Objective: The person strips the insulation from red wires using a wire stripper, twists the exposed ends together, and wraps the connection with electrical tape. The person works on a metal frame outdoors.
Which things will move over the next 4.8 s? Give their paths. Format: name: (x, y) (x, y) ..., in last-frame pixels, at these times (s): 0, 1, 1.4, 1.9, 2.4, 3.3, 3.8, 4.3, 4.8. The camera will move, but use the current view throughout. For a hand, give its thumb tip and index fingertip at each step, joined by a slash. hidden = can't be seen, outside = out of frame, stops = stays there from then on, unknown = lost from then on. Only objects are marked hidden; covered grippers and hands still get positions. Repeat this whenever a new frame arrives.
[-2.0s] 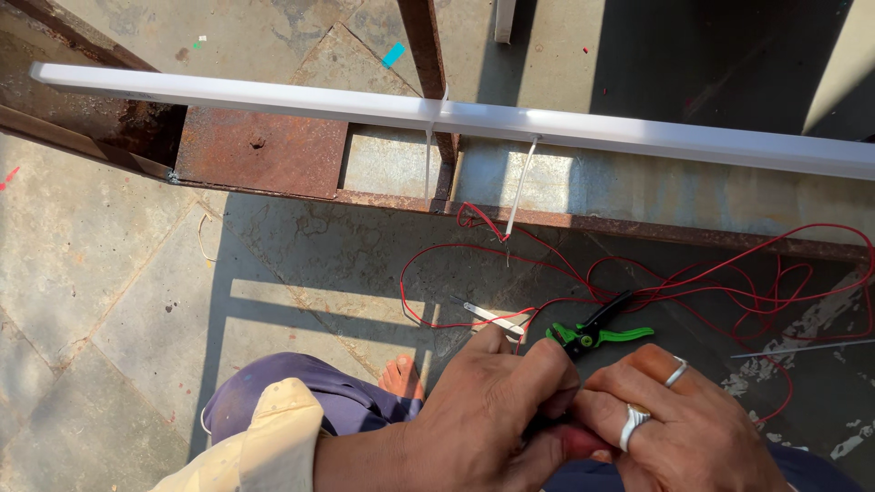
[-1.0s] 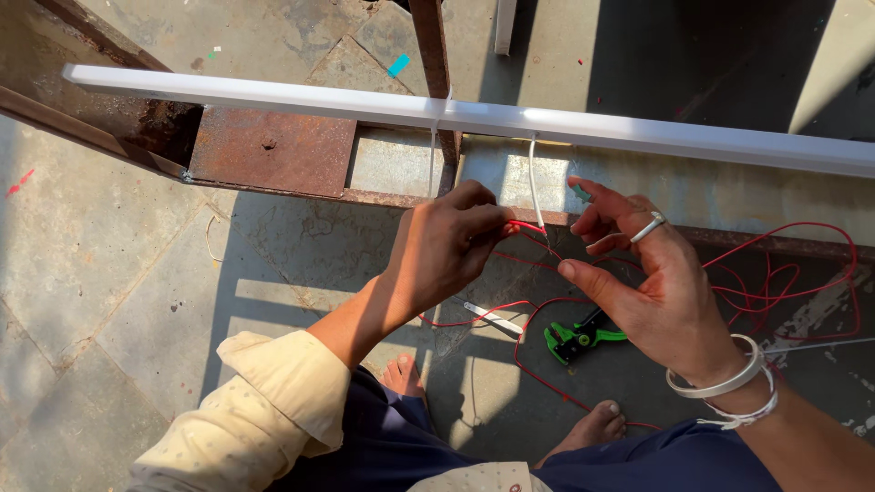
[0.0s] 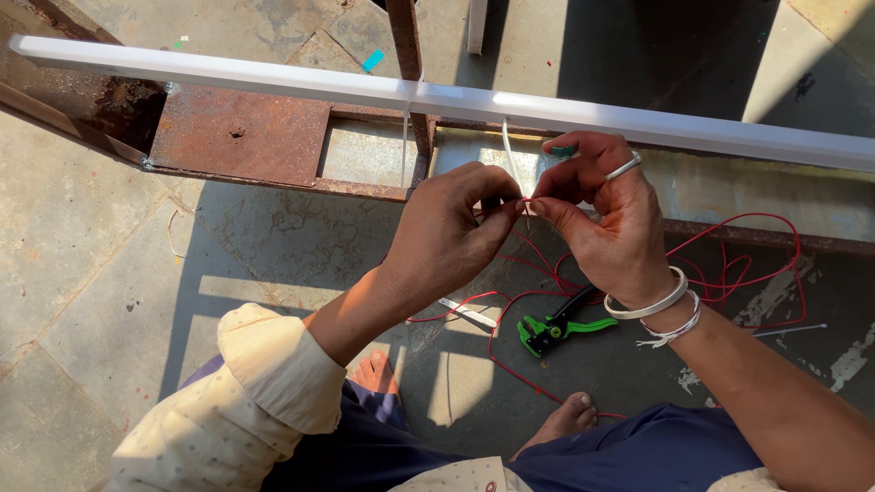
piece of green tape: (563, 150) (498, 135) (479, 179) (465, 181) (461, 187) (465, 212) (467, 225) (466, 215) (466, 211)
long red wire: (536, 249) (456, 241) (466, 240) (464, 238) (463, 236) (458, 235) (473, 249) (461, 249) (459, 241)
short white tube light cable: (510, 157) (466, 169) (476, 146) (480, 141) (480, 143) (485, 139) (493, 142) (484, 143) (482, 147)
left hand: (515, 208)/(513, 201) (439, 207)/(437, 203) (437, 200)/(434, 196) (432, 203)/(434, 198) (435, 206)/(434, 203) (436, 204)/(441, 205) (446, 210)/(450, 212) (453, 205)/(452, 204) (450, 204)/(449, 203)
right hand: (525, 201)/(545, 139) (510, 181)/(506, 125) (486, 188)/(477, 165) (463, 196)/(456, 171) (459, 201)/(451, 177) (466, 203)/(460, 198) (478, 211)/(467, 208) (471, 227)/(460, 191) (472, 215)/(469, 197)

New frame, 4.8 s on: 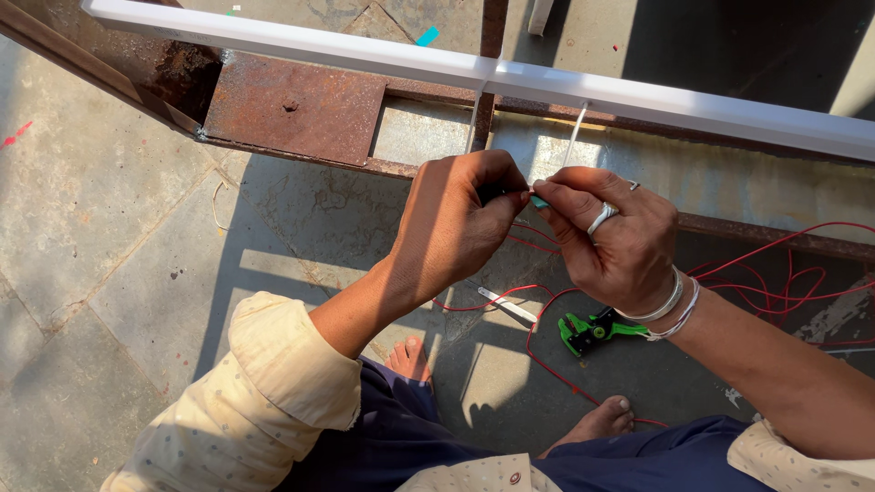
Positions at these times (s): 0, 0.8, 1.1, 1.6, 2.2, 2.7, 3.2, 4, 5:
piece of green tape: (539, 202) (536, 184) (531, 190) (549, 200) (542, 196) (542, 191) hidden hidden hidden
long red wire: (536, 234) (543, 228) (542, 229) (546, 239) (549, 238) (558, 233) (556, 232) (549, 230) (511, 298)
short white tube light cable: (574, 134) (583, 118) (581, 128) (581, 124) (577, 131) (580, 127) (579, 130) (580, 127) (560, 153)
left hand: (523, 193)/(519, 192) (524, 188)/(518, 187) (523, 188)/(516, 188) (533, 197)/(533, 194) (534, 199)/(527, 199) (535, 192)/(533, 189) (537, 186)/(542, 184) (527, 177)/(527, 173) (543, 226)/(530, 230)
right hand: (544, 207)/(544, 187) (553, 183)/(550, 168) (543, 194)/(541, 184) (562, 195)/(552, 195) (562, 199)/(552, 194) (560, 195)/(551, 187) (564, 197)/(561, 209) (560, 179)/(561, 184) (543, 281)/(530, 283)

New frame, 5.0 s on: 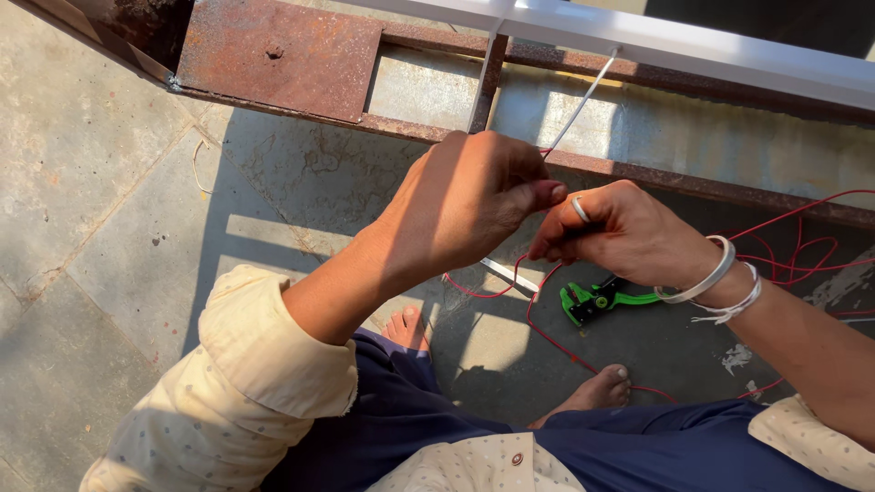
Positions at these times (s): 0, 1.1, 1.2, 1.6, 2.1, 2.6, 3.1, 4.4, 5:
green electrical tape roll: hidden hidden hidden hidden hidden (503, 222) (518, 223) stops
long red wire: (517, 268) (551, 166) (548, 163) (542, 161) (540, 168) (551, 158) (565, 165) (569, 168) (565, 175)
left hand: (558, 190)/(542, 194) (527, 150)/(525, 144) (523, 148)/(522, 141) (518, 154)/(519, 147) (521, 165)/(523, 163) (543, 157)/(551, 160) (554, 163)/(562, 164) stops
right hand: (550, 250)/(536, 251) (551, 174)/(545, 175) (555, 175)/(552, 175) (557, 181)/(566, 164) (558, 182)/(561, 164) (571, 157)/(566, 172) (584, 161)/(575, 175) (579, 194)/(592, 166) (571, 192)/(589, 167)

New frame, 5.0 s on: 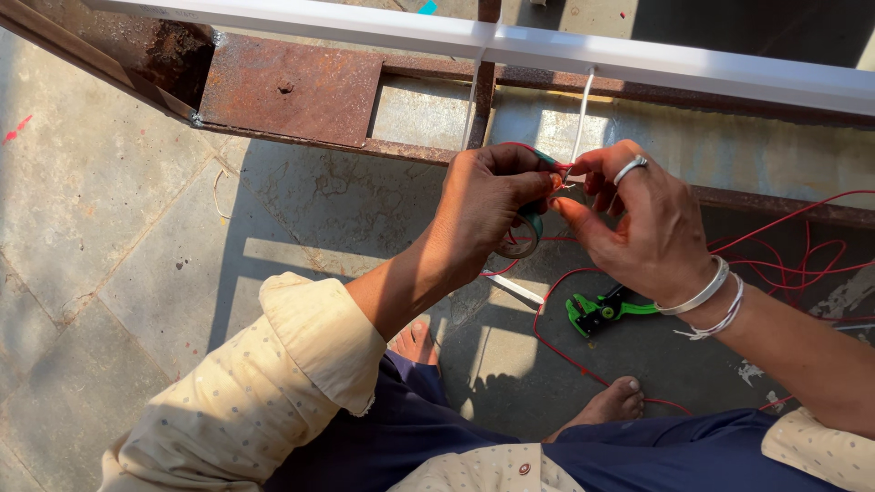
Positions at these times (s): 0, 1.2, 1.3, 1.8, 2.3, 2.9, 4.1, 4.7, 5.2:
green electrical tape roll: (521, 236) (521, 236) (521, 237) (516, 249) (514, 247) (503, 238) (609, 244) (598, 218) (632, 212)
piece of green tape: (545, 159) (548, 155) (547, 155) (534, 161) (548, 163) hidden (512, 151) stops
long red wire: (558, 189) (565, 183) (563, 183) (556, 191) (559, 202) (562, 201) (484, 197) stops
left hand: (550, 176)/(557, 179) (552, 177)/(558, 177) (553, 178)/(559, 178) (533, 185)/(524, 165) (536, 194)/(526, 177) (523, 133)/(529, 162) (622, 232)/(626, 224) (618, 244)/(629, 198) (597, 238)/(651, 198)
right hand: (563, 204)/(580, 180) (573, 198)/(581, 179) (570, 194)/(581, 178) (585, 189)/(559, 181) (583, 184)/(580, 184) (586, 202)/(576, 183) (650, 247)/(665, 238) (674, 220)/(679, 201) (664, 214)/(646, 208)

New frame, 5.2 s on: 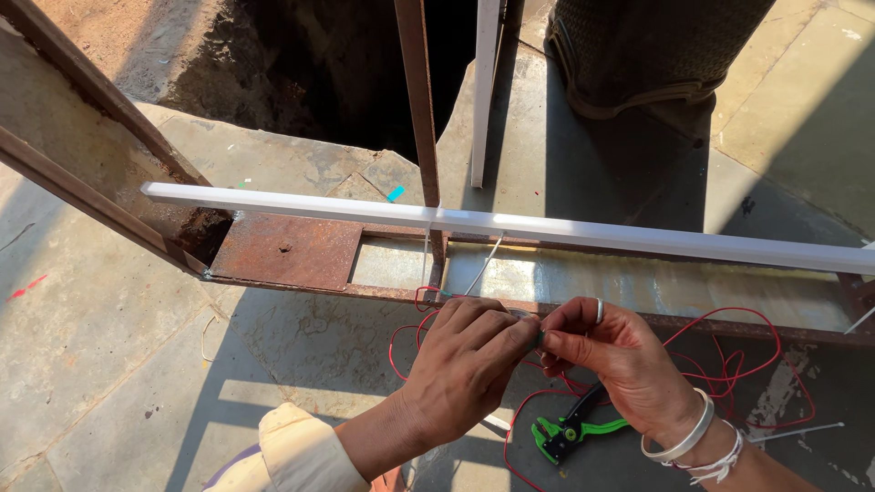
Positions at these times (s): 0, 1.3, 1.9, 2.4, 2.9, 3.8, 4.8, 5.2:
green electrical tape roll: (530, 332) hidden hidden hidden (368, 267) hidden hidden hidden
piece of green tape: (446, 294) (446, 294) (446, 294) (446, 294) (446, 294) (448, 253) hidden hidden
piece of green tape: (541, 335) (531, 323) hidden hidden (560, 402) (490, 266) (450, 248) (450, 245)
long red wire: (417, 327) (417, 327) (417, 327) (417, 327) (417, 327) (449, 270) (453, 321) (454, 328)
short white tube light cable: (483, 269) (483, 269) (483, 269) (483, 269) (483, 269) (479, 250) hidden hidden
left hand: (514, 354)/(536, 321) (511, 338)/(508, 332) (515, 356)/(523, 337) (549, 403)/(502, 371) (385, 243)/(366, 235) (439, 270)/(438, 263) (442, 259)/(449, 251) (442, 259)/(448, 250)
right hand: (561, 334)/(551, 331) (544, 329)/(549, 306) (538, 345)/(534, 328) (555, 400)/(552, 400) (561, 387)/(558, 398) (510, 267)/(495, 251) (436, 247)/(432, 227) (433, 257)/(429, 226)

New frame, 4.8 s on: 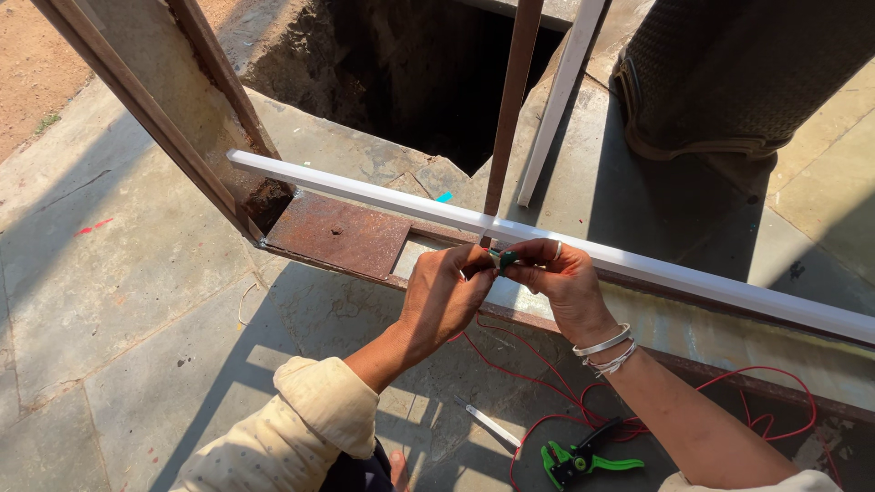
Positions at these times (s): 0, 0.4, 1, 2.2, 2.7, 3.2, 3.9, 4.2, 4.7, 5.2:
piece of green tape: (506, 258) (506, 256) (498, 254) (513, 287) stops
long red wire: (498, 328) (497, 334) (499, 334) (504, 332) (507, 333) (510, 338) (512, 336) stops
left hand: (493, 268)/(499, 262) (493, 268)/(499, 261) (494, 268)/(495, 269) (500, 278)/(509, 281) (498, 281)/(502, 284) (504, 282)/(512, 276) (504, 280)/(507, 276) (506, 290)/(509, 290) (505, 285)/(506, 287) (507, 282)/(508, 282)
right hand: (493, 255)/(492, 236) (489, 264)/(489, 234) (500, 272)/(493, 260) (518, 283)/(509, 265) (513, 289)/(507, 267) (511, 274)/(516, 272) (513, 277)/(518, 269) (513, 294)/(515, 287) (522, 293)/(513, 282) (517, 283)/(514, 272)

